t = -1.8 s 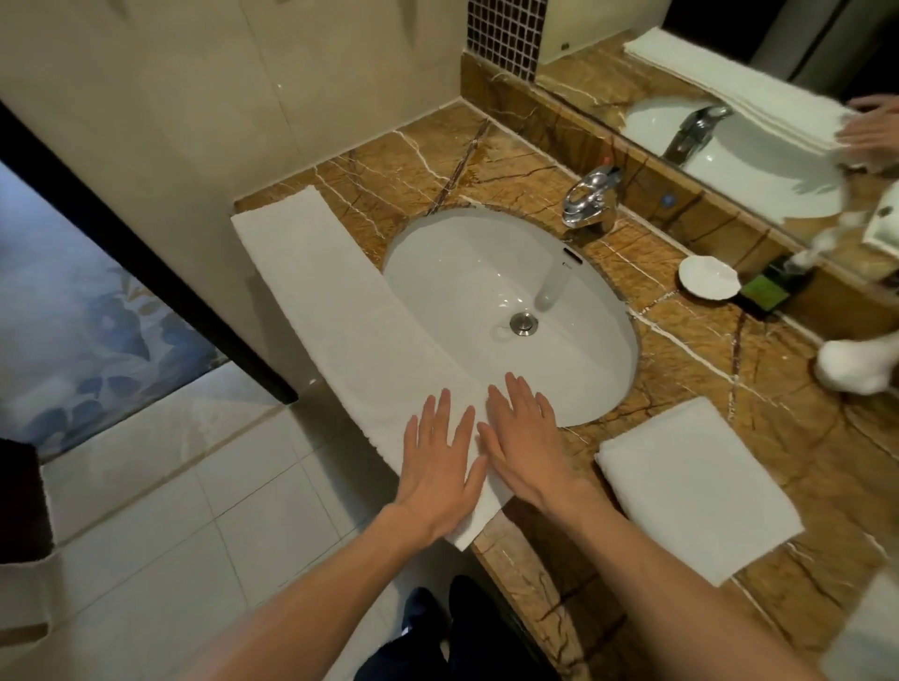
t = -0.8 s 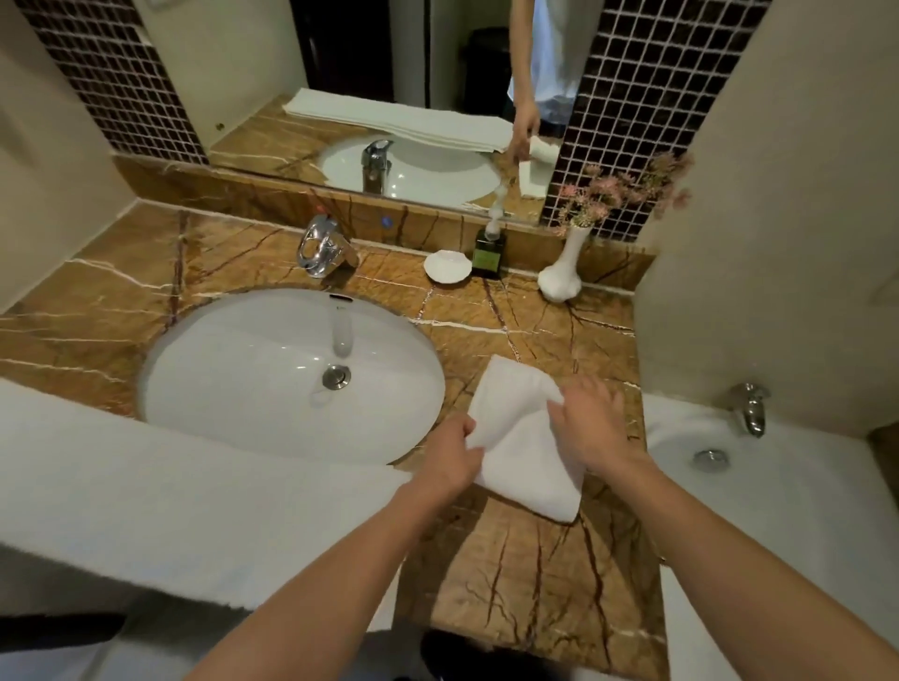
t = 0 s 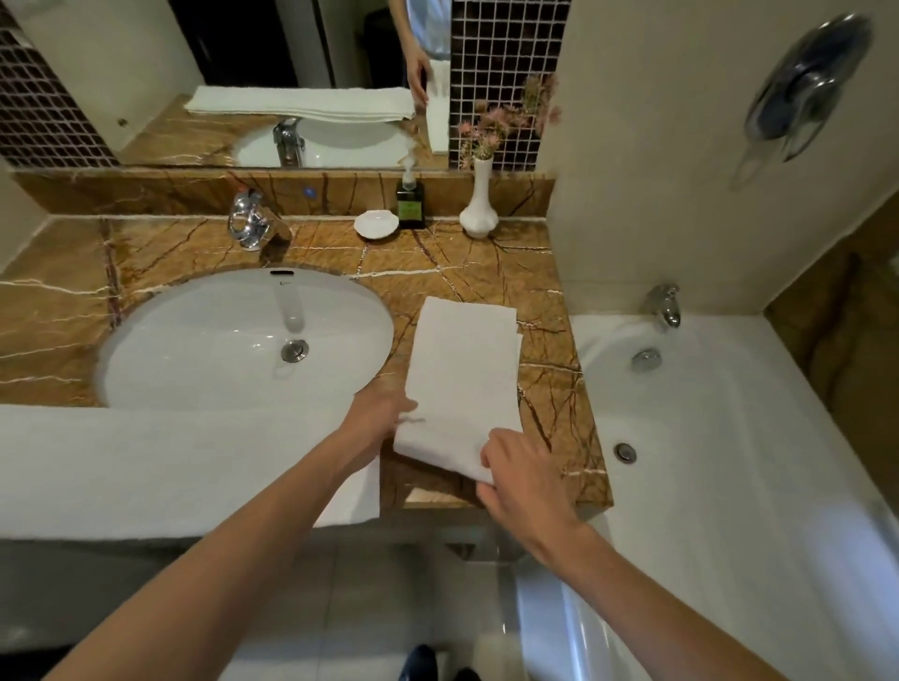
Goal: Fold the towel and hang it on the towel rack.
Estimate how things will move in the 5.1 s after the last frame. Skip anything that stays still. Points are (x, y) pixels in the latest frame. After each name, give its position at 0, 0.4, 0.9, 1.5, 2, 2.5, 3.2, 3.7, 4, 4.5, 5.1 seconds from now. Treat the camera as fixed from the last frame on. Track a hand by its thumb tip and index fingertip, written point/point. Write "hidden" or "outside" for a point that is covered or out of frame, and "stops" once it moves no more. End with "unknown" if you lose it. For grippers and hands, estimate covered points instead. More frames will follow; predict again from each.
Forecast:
white hand towel: (462, 386) (456, 404) (462, 416) (458, 433) (454, 438) (445, 440) (456, 445) (457, 444) (455, 441) (471, 364) outside
left hand: (415, 404)/(415, 396) (432, 408)/(426, 395) (445, 401)/(467, 379) (434, 388)/(469, 425) (434, 416)/(449, 391) (415, 349)/(418, 369) (424, 350)/(426, 347) (408, 346)/(416, 359) (409, 329)/(422, 328) (402, 194)/(409, 193) unknown
right hand: (483, 493)/(486, 468) (464, 483)/(479, 477) (494, 408)/(497, 398) (503, 392)/(491, 399) (494, 411)/(490, 406) (495, 384)/(496, 378) (521, 367)/(523, 373) (519, 362)/(506, 372) (518, 342)/(539, 328) (560, 170)/(548, 191) unknown

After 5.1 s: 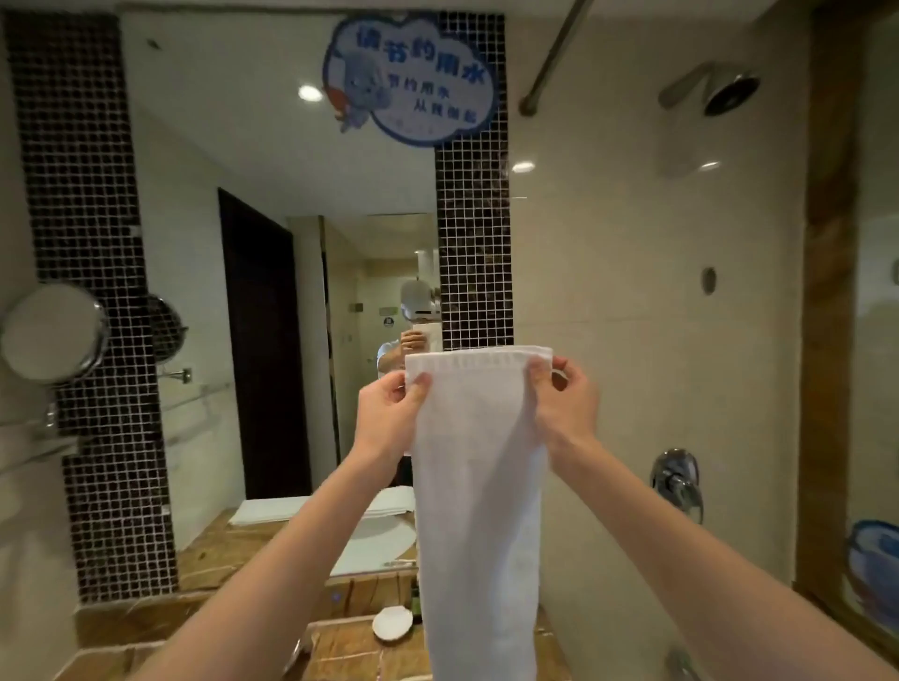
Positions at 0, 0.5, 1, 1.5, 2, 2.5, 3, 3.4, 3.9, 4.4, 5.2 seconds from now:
white hand towel: (479, 548) (480, 517) (382, 605) outside outside outside outside outside outside outside outside
left hand: (428, 372)/(436, 382) (404, 304)/(404, 327) (281, 384)/(291, 386) (81, 464)/(93, 461) outside outside outside outside outside outside outside
right hand: (533, 354)/(530, 364) (516, 299)/(510, 311) (381, 356)/(377, 367) (188, 417)/(186, 429) (44, 479)/(42, 495) outside outside outside outside outside outside

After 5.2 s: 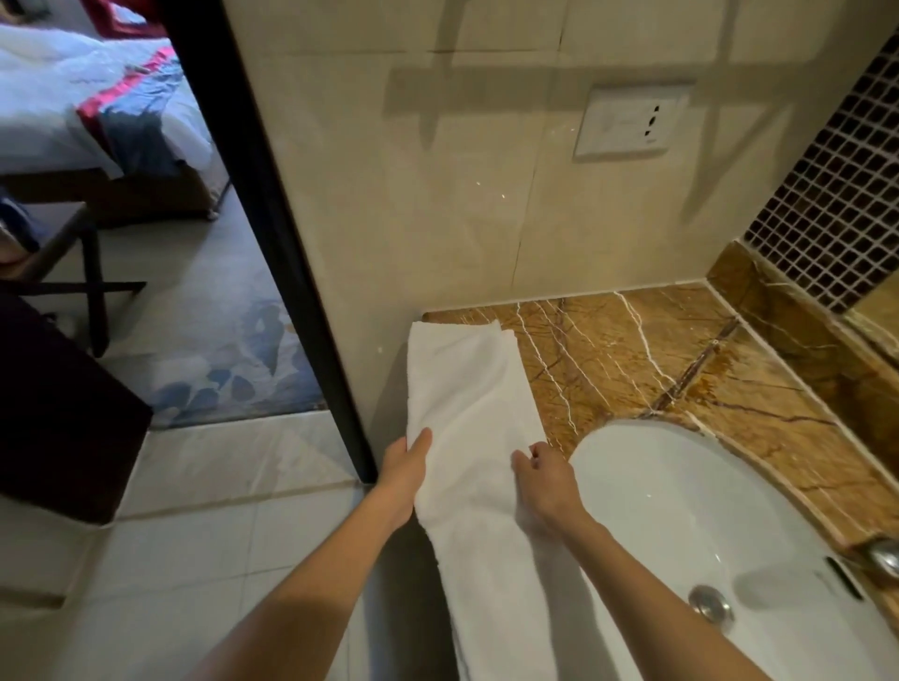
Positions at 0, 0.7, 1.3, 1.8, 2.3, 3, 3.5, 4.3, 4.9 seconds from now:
white hand towel: (485, 520) (502, 545) (519, 574) (525, 614) (539, 660) outside outside outside (525, 659)
left hand: (430, 427)/(432, 434) (457, 493)/(460, 492) (480, 566)/(490, 562) (513, 677)/(505, 631) outside outside outside outside (477, 644)/outside
right hand: (520, 452)/(522, 470) (554, 516)/(566, 536) (598, 561)/(575, 587) (577, 664)/(580, 648) outside outside outside outside outside/(592, 665)

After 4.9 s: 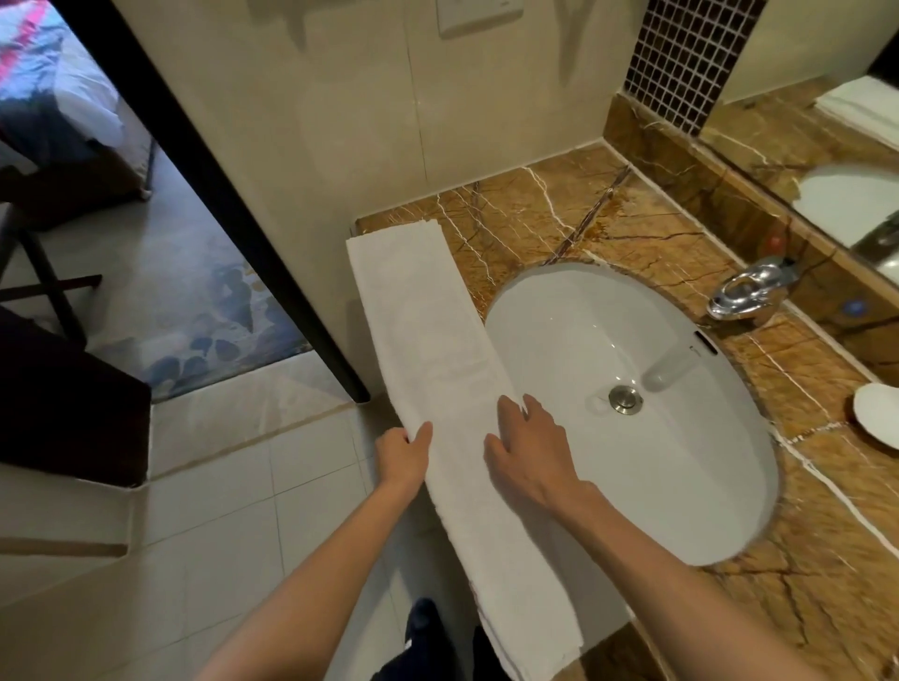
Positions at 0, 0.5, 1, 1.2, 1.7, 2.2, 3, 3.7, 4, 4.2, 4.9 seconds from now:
white hand towel: (458, 421) (441, 385) (441, 359) (440, 325) (413, 203) outside outside outside outside outside outside
left hand: (426, 424)/(423, 449) (411, 397)/(413, 393) (400, 360)/(414, 362) (392, 310)/(405, 307) (346, 100)/(358, 100) outside unknown
right hand: (493, 434)/(507, 416) (475, 364)/(487, 365) (491, 353)/(494, 353) (490, 312)/(503, 310) (473, 87)/(474, 114) outside unknown

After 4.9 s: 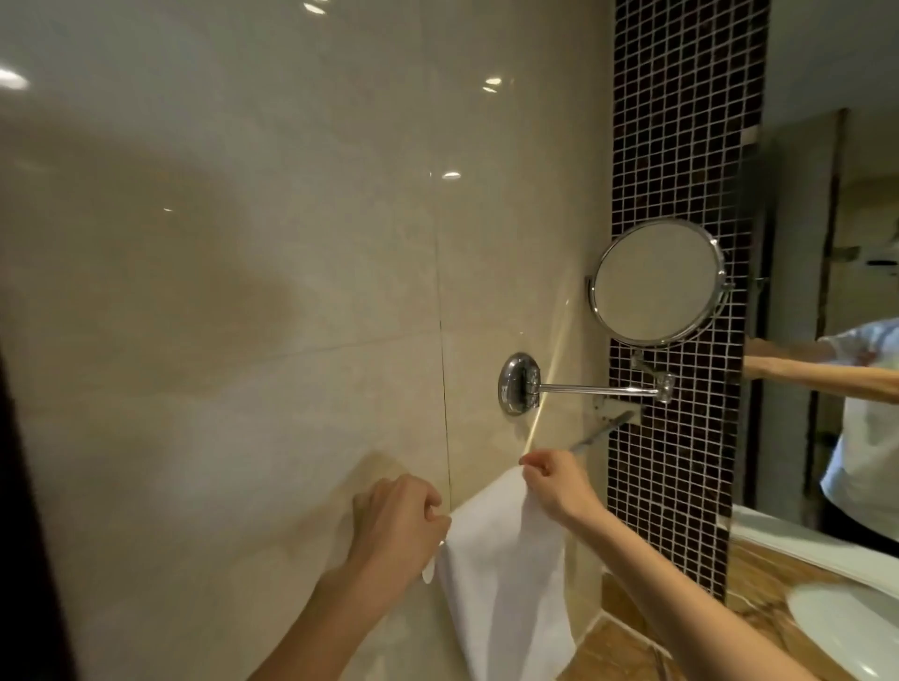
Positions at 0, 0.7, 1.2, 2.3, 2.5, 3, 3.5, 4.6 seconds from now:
white hand towel: (508, 583) (501, 610) (510, 624) (498, 610) (495, 604) (502, 601) stops
left hand: (440, 506)/(450, 501) (476, 513)/(462, 504) (482, 516)/(468, 510) outside/(483, 659) outside outside outside outside
right hand: (533, 468)/(525, 472) (488, 481)/(489, 496) (484, 493)/(472, 489) (475, 497)/(472, 498) (472, 495)/(470, 490) (473, 490)/(487, 502) (485, 516)/(480, 490) (485, 515)/(473, 491)

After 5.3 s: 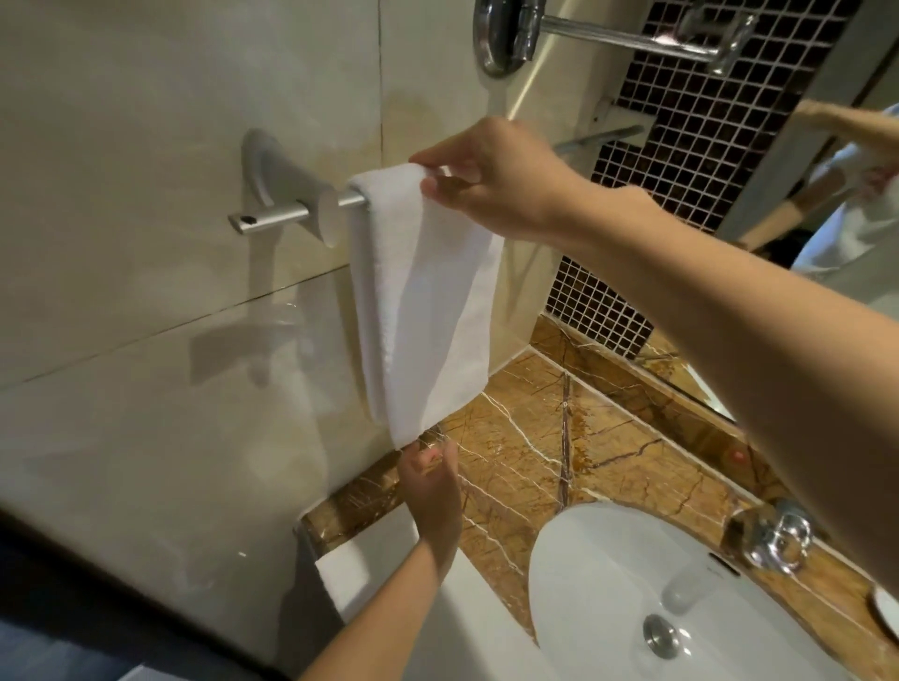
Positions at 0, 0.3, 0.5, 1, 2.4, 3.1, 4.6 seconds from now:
white hand towel: (424, 302) (441, 300) (425, 297) (424, 295) (443, 295) (443, 296) (434, 300)
left hand: (456, 441)/(436, 445) (501, 405)/(492, 402) (491, 383)/(470, 389) (485, 398)/(495, 393) (531, 408)/(516, 412) (514, 400)/(523, 421) (413, 444)/(419, 455)
right hand: (423, 175)/(407, 161) (433, 165)/(418, 166) (435, 161)/(417, 168) (439, 160)/(427, 165) (443, 170)/(423, 160) (456, 145)/(442, 156) (384, 151)/(418, 183)

